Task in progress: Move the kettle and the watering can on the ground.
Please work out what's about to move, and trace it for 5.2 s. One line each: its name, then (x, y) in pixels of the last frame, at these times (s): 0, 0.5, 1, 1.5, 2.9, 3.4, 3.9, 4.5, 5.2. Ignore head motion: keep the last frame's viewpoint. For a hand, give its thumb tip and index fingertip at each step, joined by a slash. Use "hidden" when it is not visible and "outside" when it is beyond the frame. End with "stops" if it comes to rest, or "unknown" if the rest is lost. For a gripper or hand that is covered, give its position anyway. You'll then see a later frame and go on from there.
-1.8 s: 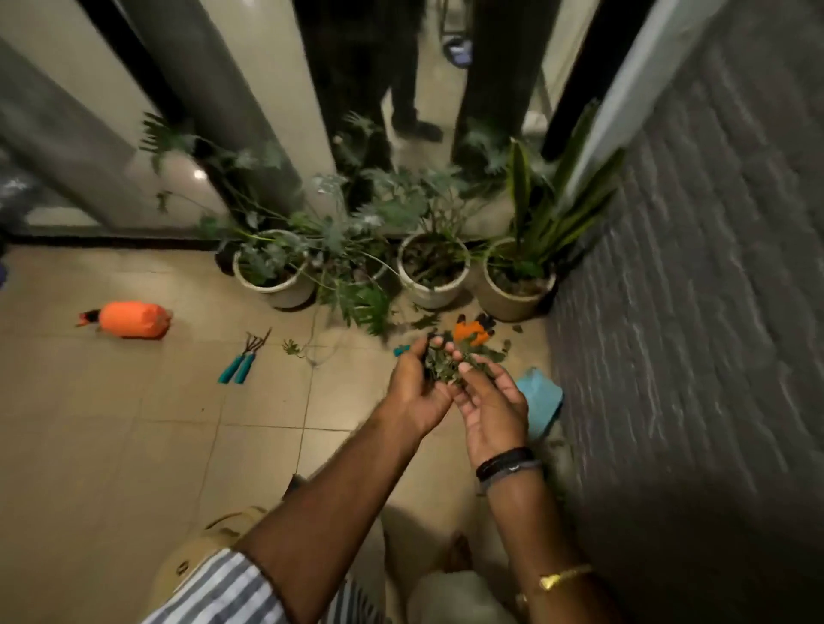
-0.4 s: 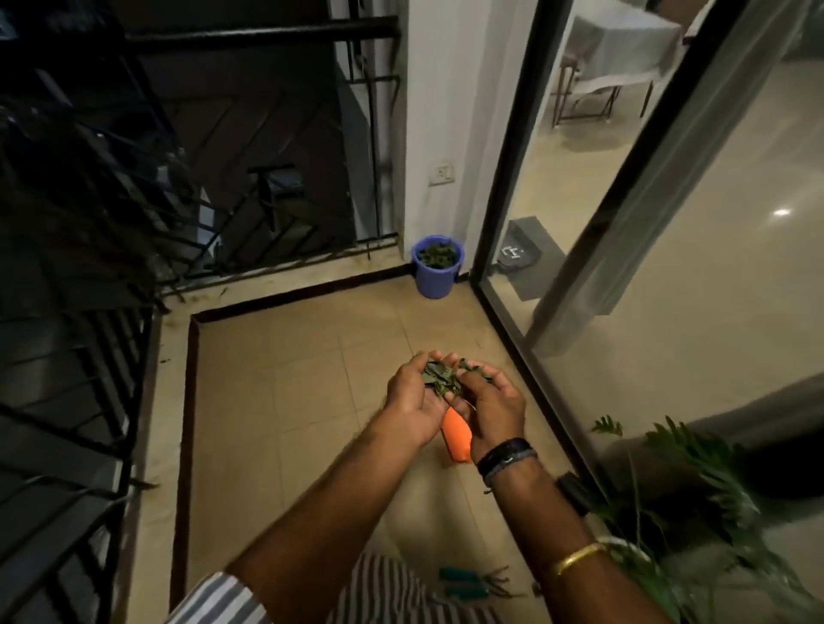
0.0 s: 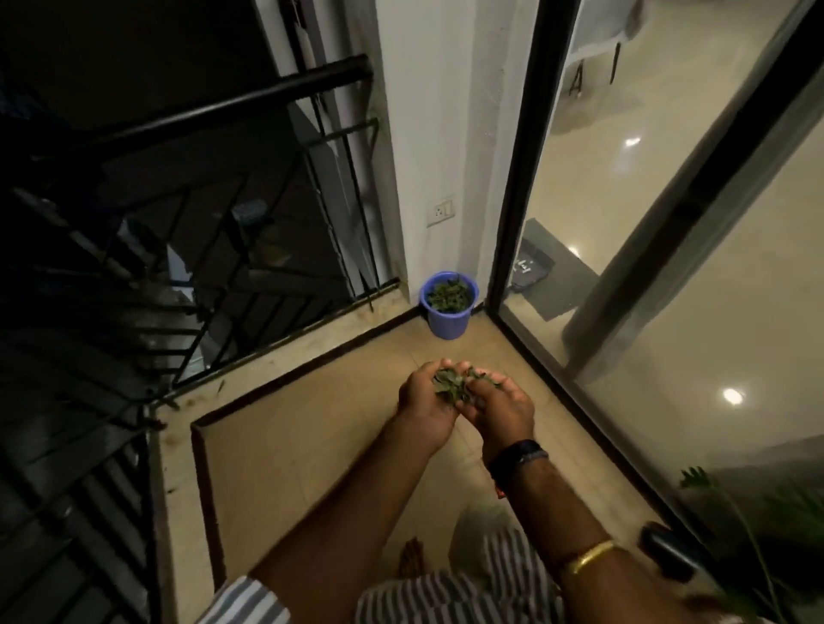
handful of green leaf clippings: (455, 385) (436, 252) (450, 254) (452, 271) hidden hidden hidden hidden hidden
left hand: (444, 372)/(456, 374) (433, 247)/(444, 240) (450, 245)/(450, 254) (445, 253)/(443, 267) (606, 554)/(597, 564) outside unknown
right hand: (472, 390)/(473, 379) (447, 257)/(450, 252) (456, 254)/(457, 248) (464, 275)/(468, 269) (561, 574)/(577, 583) outside unknown

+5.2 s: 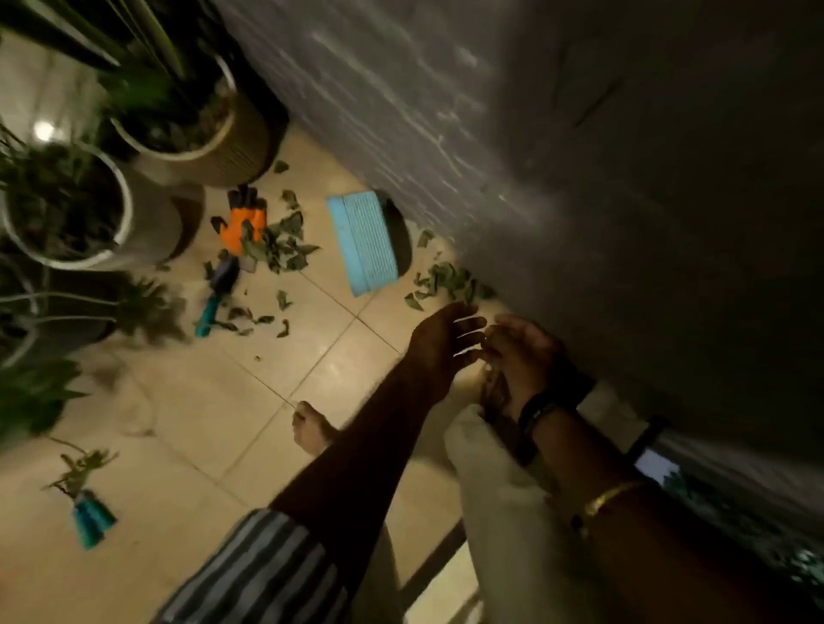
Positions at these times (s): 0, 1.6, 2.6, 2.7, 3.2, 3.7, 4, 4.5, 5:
small bunch of wilted leaves: (442, 282) (442, 282) (417, 293) (411, 295) (425, 309) (359, 321) (101, 469) outside outside
left hand: (462, 311)/(479, 314) (422, 315)/(427, 312) (404, 319)/(408, 313) (403, 320)/(407, 316) (389, 327)/(392, 323) (319, 320)/(319, 316) (86, 457)/(82, 447) outside unknown
right hand: (492, 335)/(494, 321) (455, 291)/(451, 285) (416, 308)/(425, 276) (409, 311)/(416, 276) (426, 313)/(421, 310) (349, 328)/(355, 316) (84, 512)/(51, 504) unknown

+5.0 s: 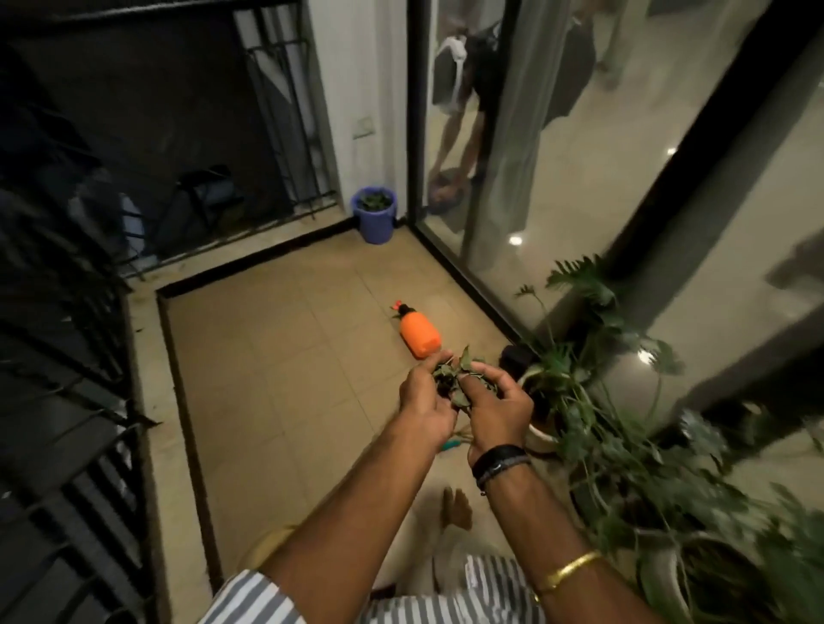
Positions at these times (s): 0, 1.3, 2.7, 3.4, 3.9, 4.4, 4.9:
small bunch of wilted leaves: (458, 380) (340, 119) (363, 121) hidden hidden hidden hidden
left hand: (456, 363)/(459, 363) (335, 112)/(342, 109) (356, 119)/(361, 123) (367, 81)/(366, 84) (381, 151)/(381, 156) (415, 280)/(407, 284) (556, 512)/(547, 519)
right hand: (465, 382)/(472, 370) (343, 120)/(342, 114) (371, 123)/(372, 124) (367, 86)/(372, 83) (367, 157)/(373, 155) (388, 296)/(398, 294) (513, 529)/(534, 541)

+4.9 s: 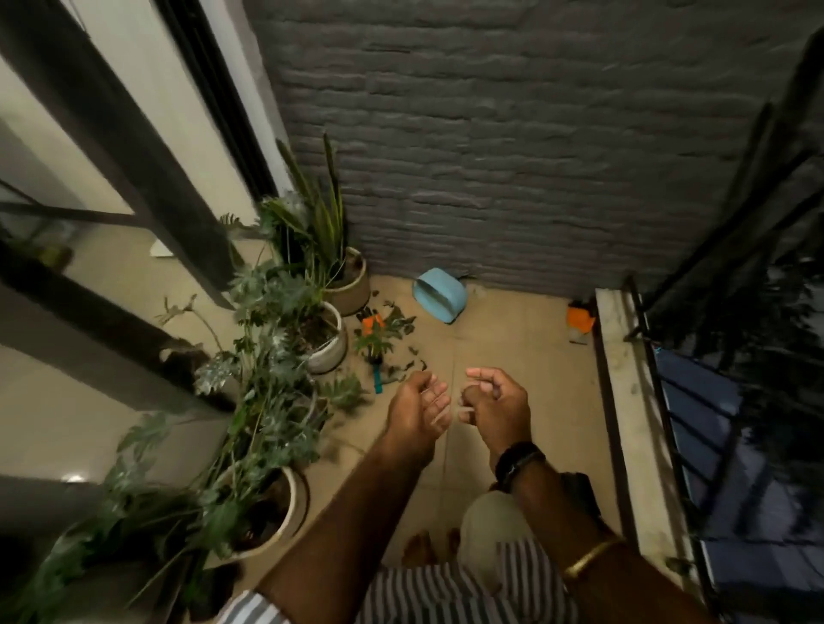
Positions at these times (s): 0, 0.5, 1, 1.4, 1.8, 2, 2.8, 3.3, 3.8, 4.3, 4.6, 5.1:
left hand: (434, 378)/(444, 380) (479, 237)/(485, 233) (476, 190)/(479, 189) (459, 239)/(463, 240) (448, 267)/(451, 265) (446, 273)/(450, 270) (442, 304)/(444, 299) (412, 332)/(412, 330) (409, 327)/(409, 325) (407, 329)/(406, 323) (407, 333)/(406, 328) (399, 336)/(400, 336)
right hand: (468, 394)/(465, 377) (505, 241)/(504, 230) (492, 197)/(491, 189) (477, 239)/(474, 235) (470, 286)/(465, 284) (474, 293)/(472, 290) (446, 310)/(442, 306) (410, 318)/(407, 315) (415, 328)/(412, 325) (399, 310)/(390, 305) (405, 312)/(404, 315) (403, 326)/(399, 326)

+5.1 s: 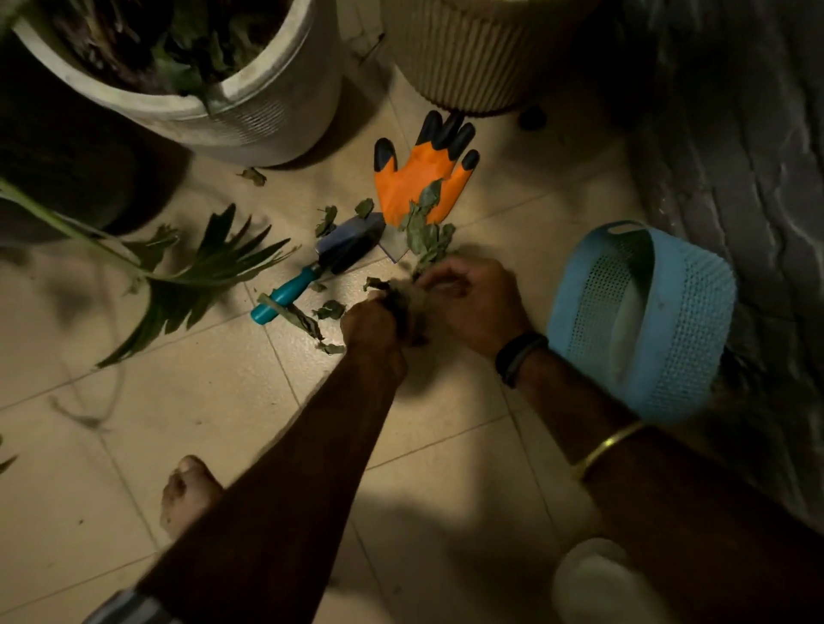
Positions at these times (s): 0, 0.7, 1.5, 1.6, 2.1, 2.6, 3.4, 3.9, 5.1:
large bunch of wilted leaves: (425, 244) (411, 294) hidden hidden hidden hidden hidden hidden outside
left hand: (396, 295)/(406, 292) (377, 326)/(391, 320) unknown

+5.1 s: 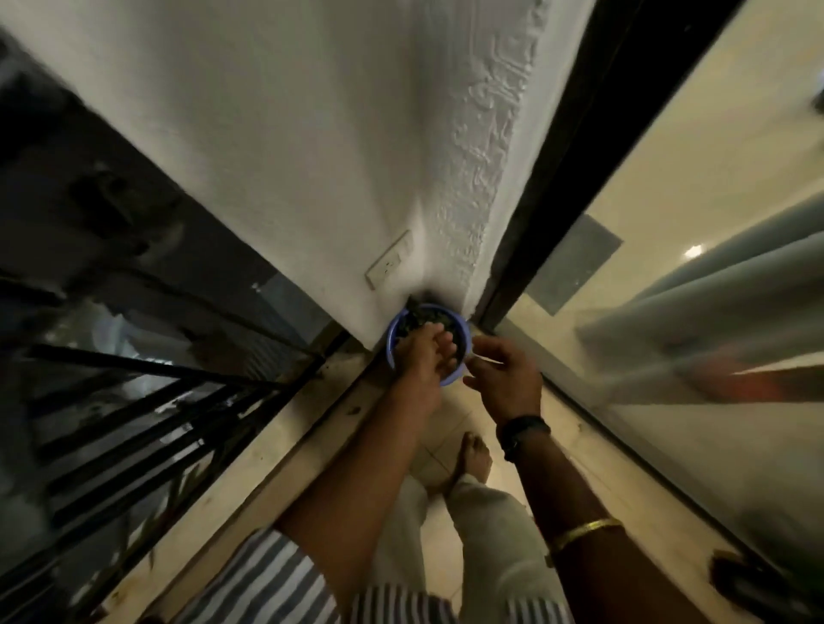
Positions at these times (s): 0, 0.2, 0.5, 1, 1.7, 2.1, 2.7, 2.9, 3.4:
left hand: (442, 329)/(452, 336) (480, 348)/(490, 358) (569, 480)/(575, 486) outside unknown
right hand: (466, 359)/(468, 344) (503, 395)/(509, 374) (570, 525)/(596, 514) outside unknown

